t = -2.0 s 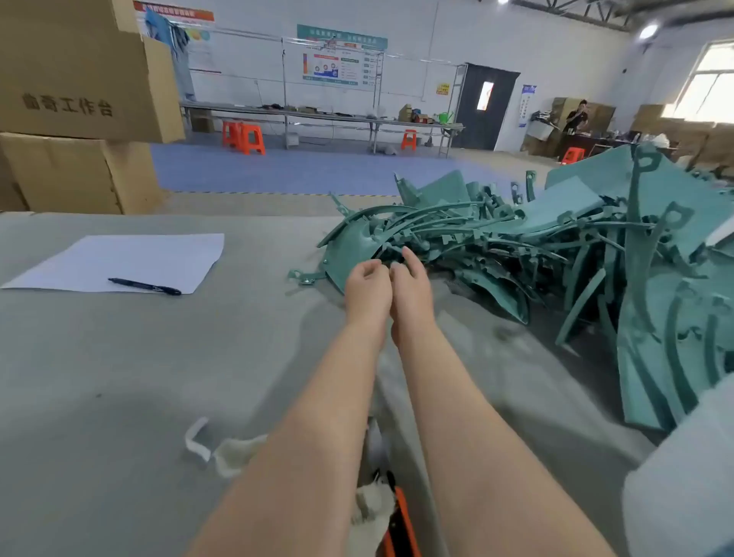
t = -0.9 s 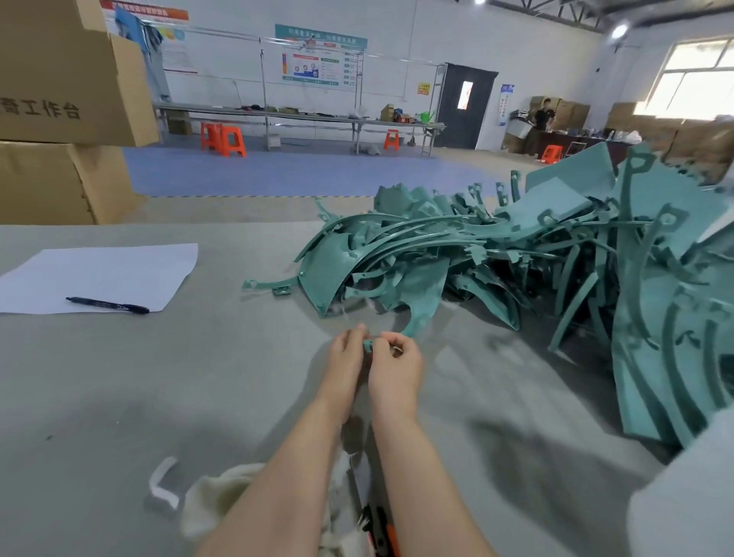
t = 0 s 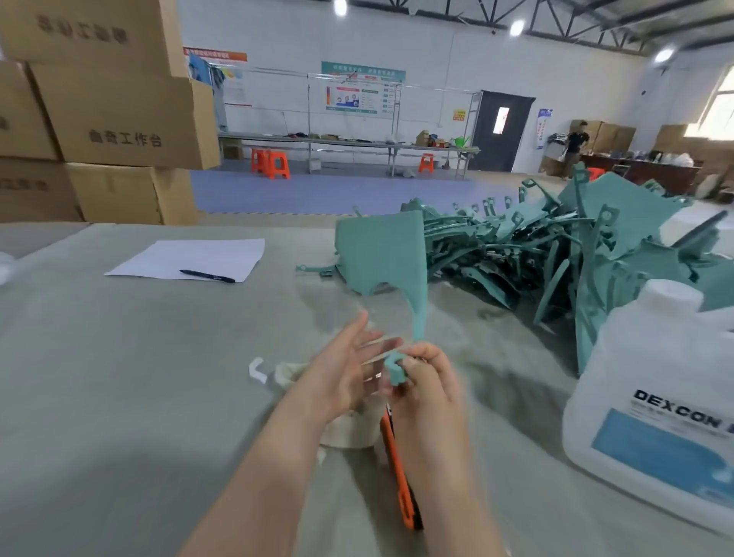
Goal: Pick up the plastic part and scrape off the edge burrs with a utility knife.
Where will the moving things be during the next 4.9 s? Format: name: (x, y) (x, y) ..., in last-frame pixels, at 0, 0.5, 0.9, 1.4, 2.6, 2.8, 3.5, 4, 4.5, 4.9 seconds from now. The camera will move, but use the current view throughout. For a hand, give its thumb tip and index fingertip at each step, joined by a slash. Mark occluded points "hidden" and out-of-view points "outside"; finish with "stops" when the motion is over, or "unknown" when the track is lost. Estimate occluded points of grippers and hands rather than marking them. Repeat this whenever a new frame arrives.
green plastic part with curved arm: (392, 270) (235, 319) (197, 336) (131, 327) (202, 346) (212, 340) (243, 356) (247, 369) (261, 377) (253, 377)
beige cloth rag: (344, 416) (344, 416) (316, 401) (313, 312) (229, 365) (247, 384) stops
orange and black utility knife: (398, 465) (398, 465) (398, 465) (398, 465) (410, 441) (412, 436) (341, 346) (357, 353) (360, 355) (336, 363)
left hand: (368, 314)/(390, 336) (276, 370)/(279, 378) (252, 370)/(259, 379) (211, 357)/(215, 366) (236, 368)/(238, 363) (238, 379)/(245, 369) (254, 360)/(253, 366) (257, 375)/(263, 371) (265, 385)/(269, 379) (260, 381)/(264, 376)
right hand: (391, 364)/(397, 358) (265, 471)/(262, 479) (331, 394)/(352, 355) (343, 292)/(348, 312) (303, 331)/(311, 325) (362, 393)/(392, 380) (315, 353)/(325, 338) (330, 344)/(349, 371) (332, 342)/(354, 377) (305, 353)/(331, 389)

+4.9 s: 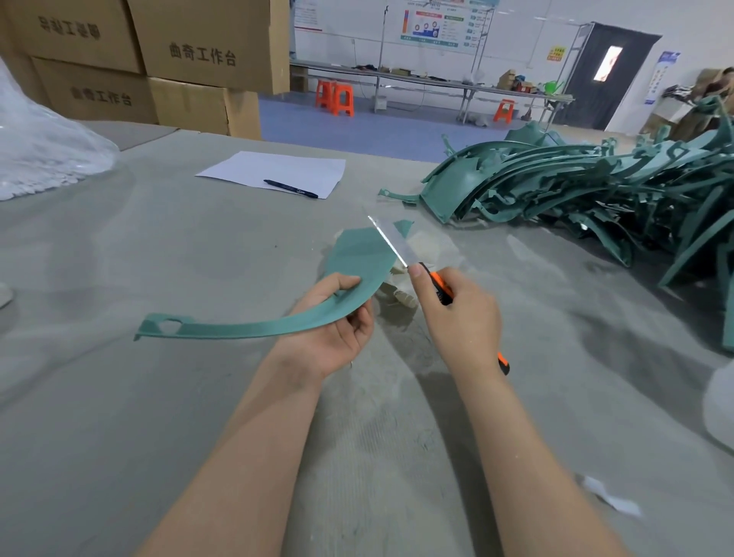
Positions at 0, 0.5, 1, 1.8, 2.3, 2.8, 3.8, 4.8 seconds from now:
green plastic part with curved arm: (361, 279) (347, 270) (308, 254) (263, 254) (371, 274) (376, 275) (358, 264) (358, 259)
orange and black utility knife: (437, 285) (410, 292) (360, 310) (291, 368) (475, 274) (473, 281) (410, 298) (424, 288)
left hand: (370, 284)/(371, 280) (357, 271)/(357, 272) (314, 259)/(320, 265) (278, 250)/(273, 250) (376, 281)/(370, 276) (374, 286)/(379, 283) (356, 268)/(361, 268) (363, 268)/(371, 265)
right hand: (415, 264)/(438, 307) (384, 273)/(412, 313) (330, 295)/(373, 330) (244, 370)/(304, 386) (461, 252)/(476, 300) (451, 254)/(471, 302) (377, 278)/(399, 317) (402, 266)/(406, 294)

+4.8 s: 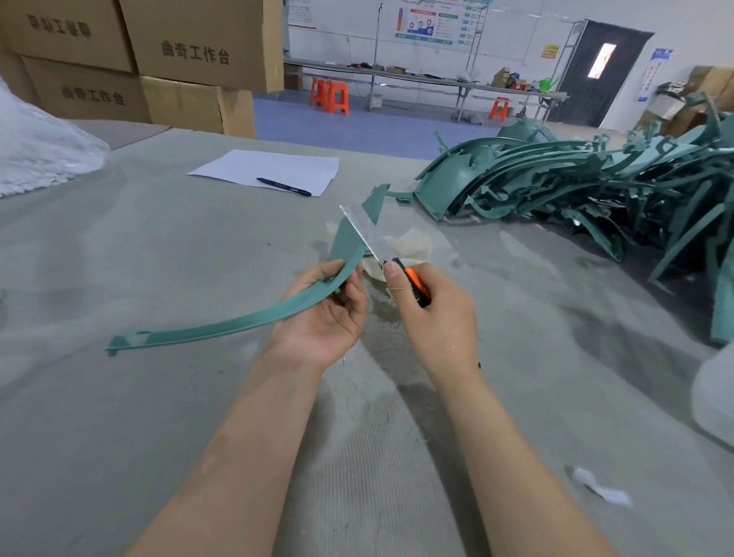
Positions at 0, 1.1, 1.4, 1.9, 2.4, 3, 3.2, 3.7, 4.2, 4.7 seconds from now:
right hand: (391, 262)/(397, 290) (392, 266)/(397, 292) (387, 268)/(400, 301) (387, 266)/(402, 296) (389, 267)/(399, 297) (386, 267)/(402, 302) (384, 267)/(401, 303) (385, 264)/(402, 300) (388, 268)/(396, 295) (385, 269)/(402, 305)

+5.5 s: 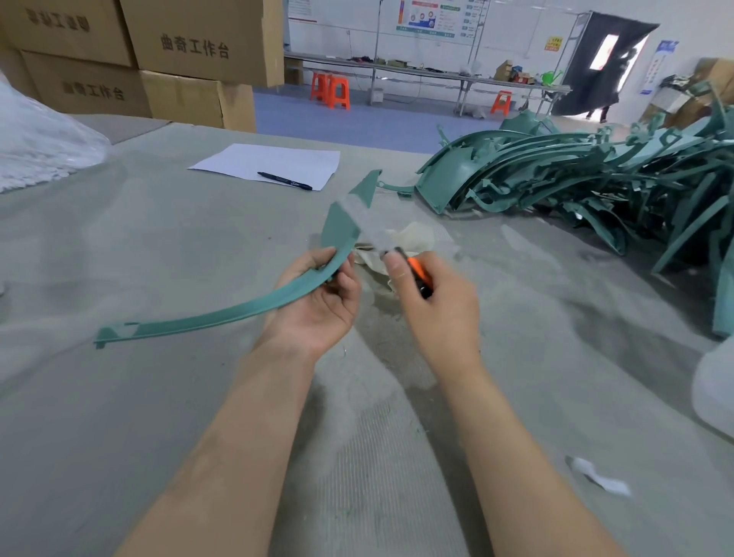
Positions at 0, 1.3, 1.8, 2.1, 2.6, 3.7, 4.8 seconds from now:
green plastic part with curved arm: (342, 243) (347, 248) (327, 242) (341, 245) (342, 244) (335, 241) (372, 250)
orange and black utility knife: (416, 273) (407, 281) (362, 306) (416, 275) (409, 280) (442, 265) (462, 263)
left hand: (343, 250)/(350, 249) (350, 253)/(359, 256) (335, 251)/(341, 250) (346, 249)/(355, 249) (347, 250)/(356, 251) (344, 240)/(344, 240) (369, 263)/(372, 260)
right hand: (387, 254)/(410, 293) (380, 262)/(404, 300) (333, 295)/(361, 321) (392, 254)/(404, 286) (384, 260)/(401, 299) (418, 242)/(427, 280) (444, 240)/(448, 279)

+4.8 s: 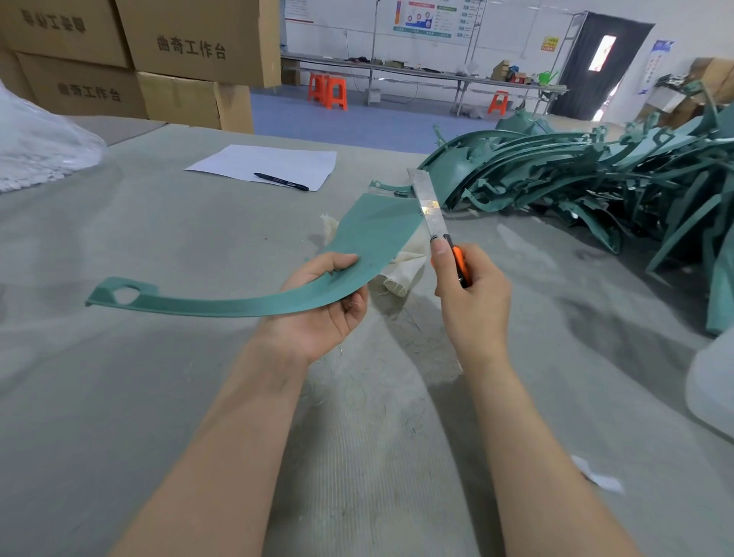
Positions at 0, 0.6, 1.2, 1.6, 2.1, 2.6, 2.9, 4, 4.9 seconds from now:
green plastic part with curved arm: (367, 250) (356, 248) (328, 237) (310, 229) (284, 226) (244, 224) (229, 227) (287, 220) (346, 227)
orange and black utility knife: (456, 262) (426, 272) (377, 291) (369, 297) (350, 304) (296, 350) (307, 333) (425, 282) (417, 294)
left hand: (364, 263)/(367, 260) (354, 258)/(362, 253) (328, 243)/(335, 243) (312, 233)/(318, 235) (290, 223)/(306, 230) (255, 222)/(258, 219) (243, 227)/(252, 226) (312, 222)/(325, 226) (333, 246)/(339, 259)
right hand: (439, 239)/(443, 278) (401, 252)/(409, 285) (347, 277)/(374, 310) (338, 282)/(363, 311) (320, 294)/(347, 318) (257, 349)/(293, 366) (267, 334)/(293, 358) (417, 293)/(423, 292) (400, 302)/(406, 299)

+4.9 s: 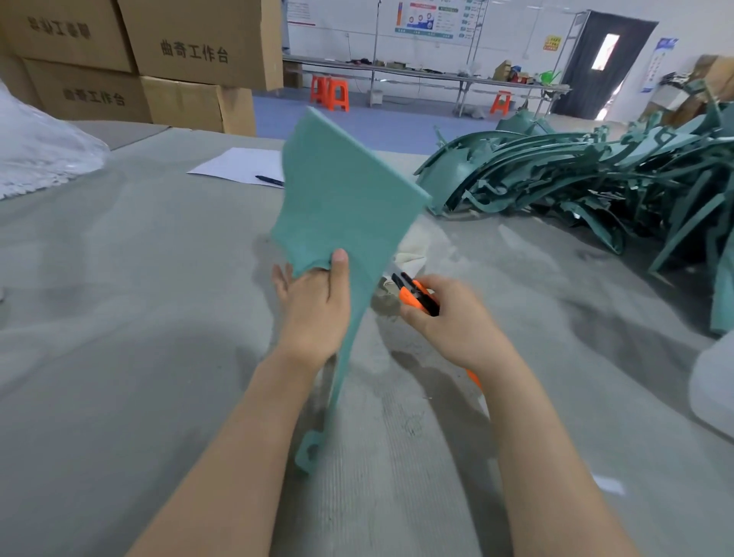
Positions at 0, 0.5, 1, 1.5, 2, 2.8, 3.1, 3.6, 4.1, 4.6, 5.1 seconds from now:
green plastic part with curved arm: (346, 230) (342, 230) (374, 249) (324, 243) (343, 246) (347, 246) (332, 237) (306, 230) (257, 232) (279, 231) (266, 239)
orange and black utility knife: (417, 296) (418, 294) (425, 298) (440, 270) (436, 270) (417, 287) (390, 302) (349, 320) (319, 378) (375, 325) (363, 328)
left hand: (333, 248)/(339, 261) (334, 241)/(356, 248) (362, 265)/(370, 263) (344, 250)/(352, 251) (349, 257)/(346, 264) (345, 252)/(339, 267) (342, 242)/(341, 257) (314, 233)/(326, 247) (274, 237)/(283, 242) (288, 231)/(316, 255) (280, 236)/(309, 252)
right hand: (400, 304)/(406, 301) (404, 304)/(408, 295) (405, 298)/(410, 298) (421, 255)/(434, 289) (421, 251)/(422, 269) (405, 251)/(409, 289) (375, 265)/(382, 304) (329, 298)/(339, 330) (289, 375)/(316, 391) (349, 302)/(361, 337) (337, 313)/(355, 346)

